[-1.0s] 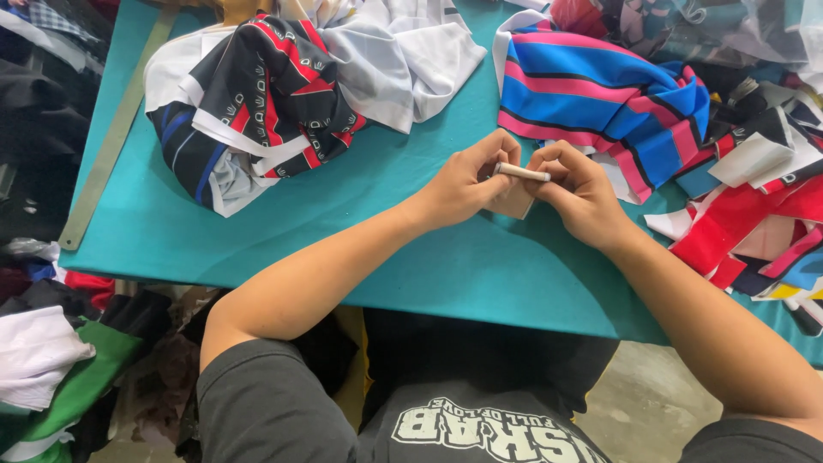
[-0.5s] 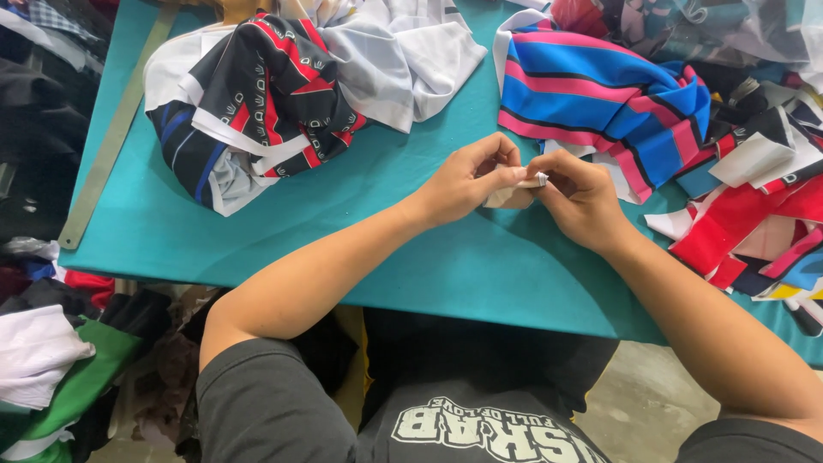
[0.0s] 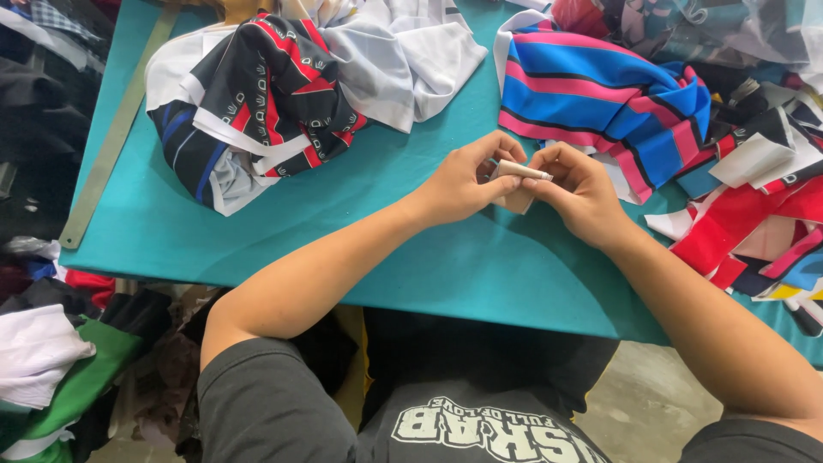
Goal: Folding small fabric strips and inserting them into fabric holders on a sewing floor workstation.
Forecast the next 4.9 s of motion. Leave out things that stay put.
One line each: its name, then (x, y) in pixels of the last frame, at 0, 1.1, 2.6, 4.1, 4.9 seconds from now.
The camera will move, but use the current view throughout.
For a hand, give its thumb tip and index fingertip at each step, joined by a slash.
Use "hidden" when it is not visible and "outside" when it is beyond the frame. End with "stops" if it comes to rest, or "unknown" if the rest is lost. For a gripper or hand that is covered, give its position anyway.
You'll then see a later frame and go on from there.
small beige-white fabric strip: (519, 179) (519, 183) (526, 166) (537, 159) (525, 171)
left hand: (517, 179)/(522, 161) (519, 166)/(522, 164) (519, 171)/(515, 162) (534, 187)/(557, 149) (521, 180)/(524, 156)

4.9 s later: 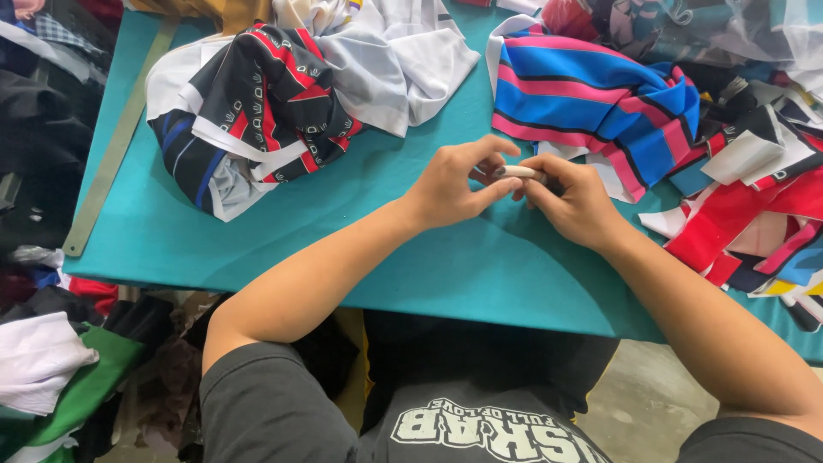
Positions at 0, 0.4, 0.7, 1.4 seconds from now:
small beige-white fabric strip: (518, 172) (522, 170) (527, 200) (521, 172)
left hand: (514, 181)/(517, 158) (515, 174)/(515, 168) (530, 200)/(528, 192) (515, 175)/(517, 176)
right hand: (519, 181)/(511, 179) (541, 155)/(532, 143) (543, 162)/(522, 143) (511, 178)/(515, 158)

